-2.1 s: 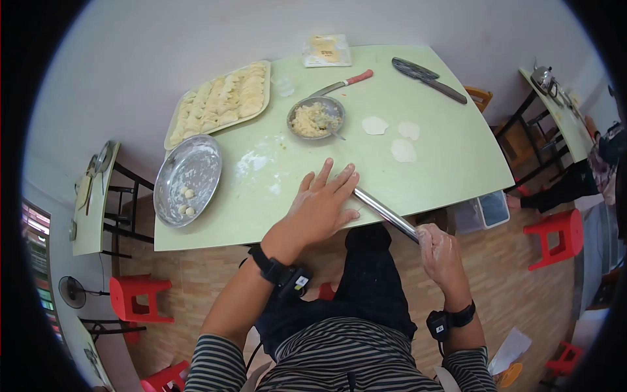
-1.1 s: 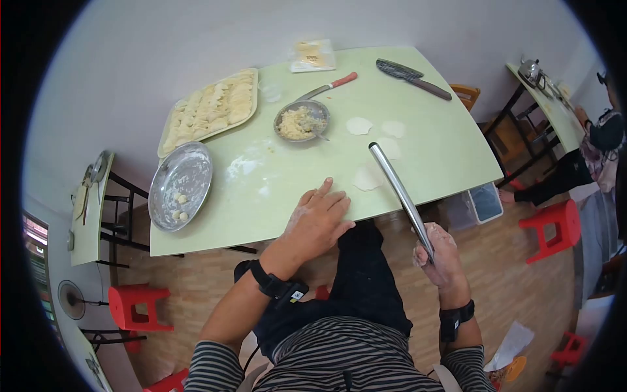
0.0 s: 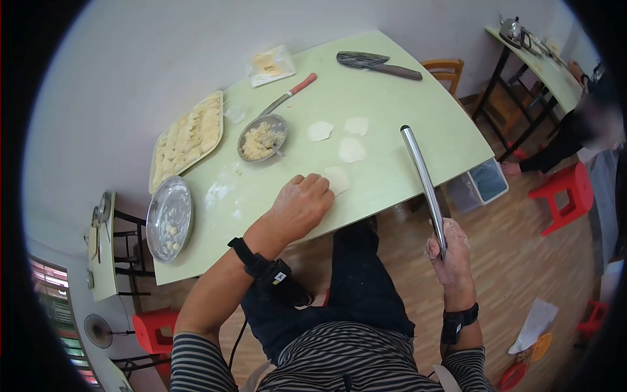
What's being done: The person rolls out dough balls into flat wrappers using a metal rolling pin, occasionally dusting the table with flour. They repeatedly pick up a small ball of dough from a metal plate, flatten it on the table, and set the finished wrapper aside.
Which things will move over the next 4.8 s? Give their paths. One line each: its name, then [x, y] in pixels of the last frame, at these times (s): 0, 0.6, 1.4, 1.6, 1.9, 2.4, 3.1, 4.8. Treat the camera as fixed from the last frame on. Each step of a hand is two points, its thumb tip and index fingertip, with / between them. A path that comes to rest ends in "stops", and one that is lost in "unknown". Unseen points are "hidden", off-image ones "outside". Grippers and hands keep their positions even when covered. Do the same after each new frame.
metal rolling pin: [426, 188] [445, 185] [414, 191] [359, 198] [317, 214] [312, 228] [327, 227] hidden
flat dough wrapper: [335, 180] [368, 154] [394, 149] stops
small piece of dough: [172, 230] [172, 230] [172, 230] [169, 228] [165, 225] [157, 218] hidden hidden
left hand: [323, 204]/[322, 199] [350, 138]/[354, 144] [214, 207]/[216, 207] [167, 228]/[166, 223] [174, 238]/[174, 228] [158, 217]/[161, 210] [213, 194]/[215, 184] unknown
right hand: [448, 220]/[435, 223] [463, 216]/[450, 219] [437, 226]/[426, 228] [390, 233]/[383, 234] [346, 243]/[344, 246] [339, 260]/[339, 262] [353, 258]/[349, 255] unknown

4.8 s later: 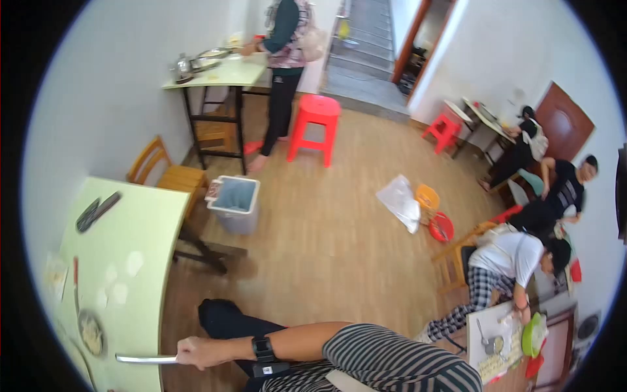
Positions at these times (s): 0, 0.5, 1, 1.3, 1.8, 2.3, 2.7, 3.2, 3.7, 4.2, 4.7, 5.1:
metal rolling pin: hidden [156, 357] [151, 351] [153, 350] [156, 350] [156, 350] [154, 349] [153, 364] [153, 379] [152, 379] [141, 357] [152, 369]
small piece of dough: hidden hidden hidden [130, 391] [133, 389] [138, 382] [137, 383] [138, 387] [135, 381] [132, 374] [129, 368] [140, 379]

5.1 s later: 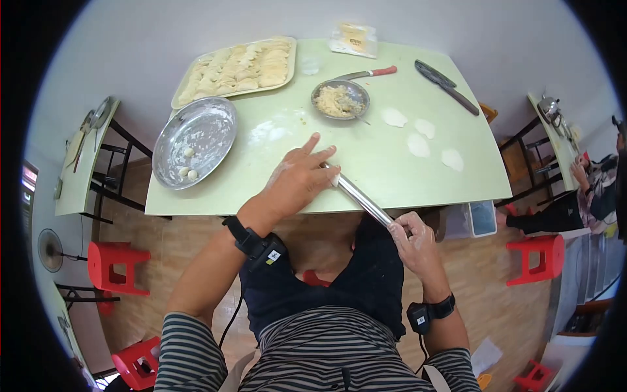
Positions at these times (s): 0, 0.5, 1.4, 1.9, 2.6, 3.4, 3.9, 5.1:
metal rolling pin: [361, 199] [362, 197] [373, 197] [364, 198] [358, 200] [373, 184] [361, 206] [366, 202]
small piece of dough: [334, 179] [332, 177] [334, 178] [334, 178] [334, 178] [342, 167] [331, 178] [335, 187]
left hand: [326, 186]/[335, 169] [324, 187]/[324, 181] [304, 171]/[302, 151] [319, 183]/[330, 160] [320, 208]/[323, 167] [345, 189]/[341, 144] [323, 187]/[332, 175] [329, 207]/[332, 196]
right hand: [392, 223]/[396, 226] [394, 223]/[391, 228] [402, 223]/[396, 231] [390, 226]/[395, 220] [385, 233]/[392, 214] [405, 206]/[414, 187] [381, 236]/[388, 230] [389, 236]/[388, 233]

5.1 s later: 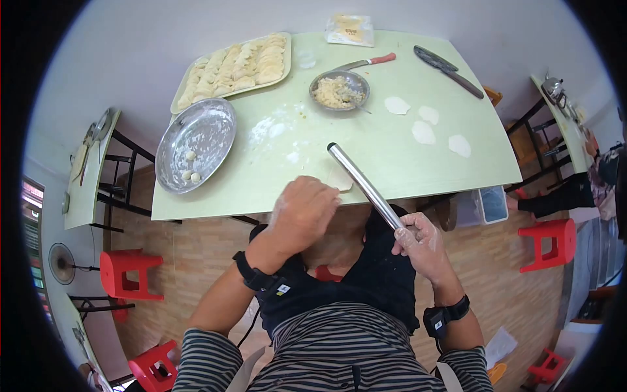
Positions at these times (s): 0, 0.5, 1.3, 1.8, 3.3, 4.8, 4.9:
metal rolling pin: [371, 194] [369, 194] [363, 203] [350, 210] [395, 206] [364, 185] [365, 186]
left hand: [333, 200]/[335, 189] [341, 198]/[342, 154] [319, 182]/[331, 164] [304, 190]/[318, 168] [328, 165]/[322, 167] [339, 169]/[336, 137] [338, 174]/[331, 139]
right hand: [397, 228]/[396, 225] [400, 228]/[405, 218] [390, 233]/[389, 227] [376, 251]/[378, 230] [418, 249]/[420, 229] [404, 204]/[408, 200] [402, 207]/[407, 201]

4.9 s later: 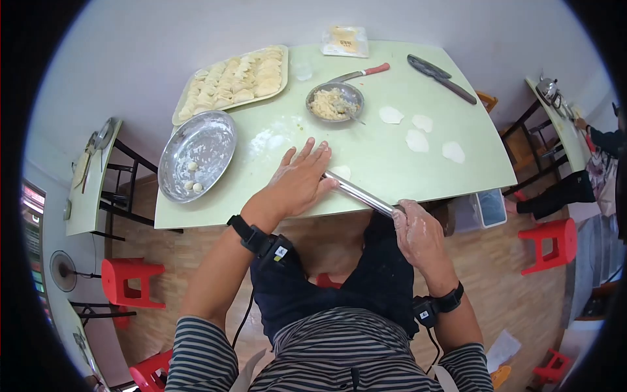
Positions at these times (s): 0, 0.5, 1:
metal rolling pin: [360, 194] [344, 214] [366, 196]
left hand: [334, 184]/[327, 149] [318, 229]/[301, 176] [336, 193]/[333, 151]
right hand: [396, 213]/[400, 207] [382, 243]/[385, 231] [393, 225]/[396, 213]

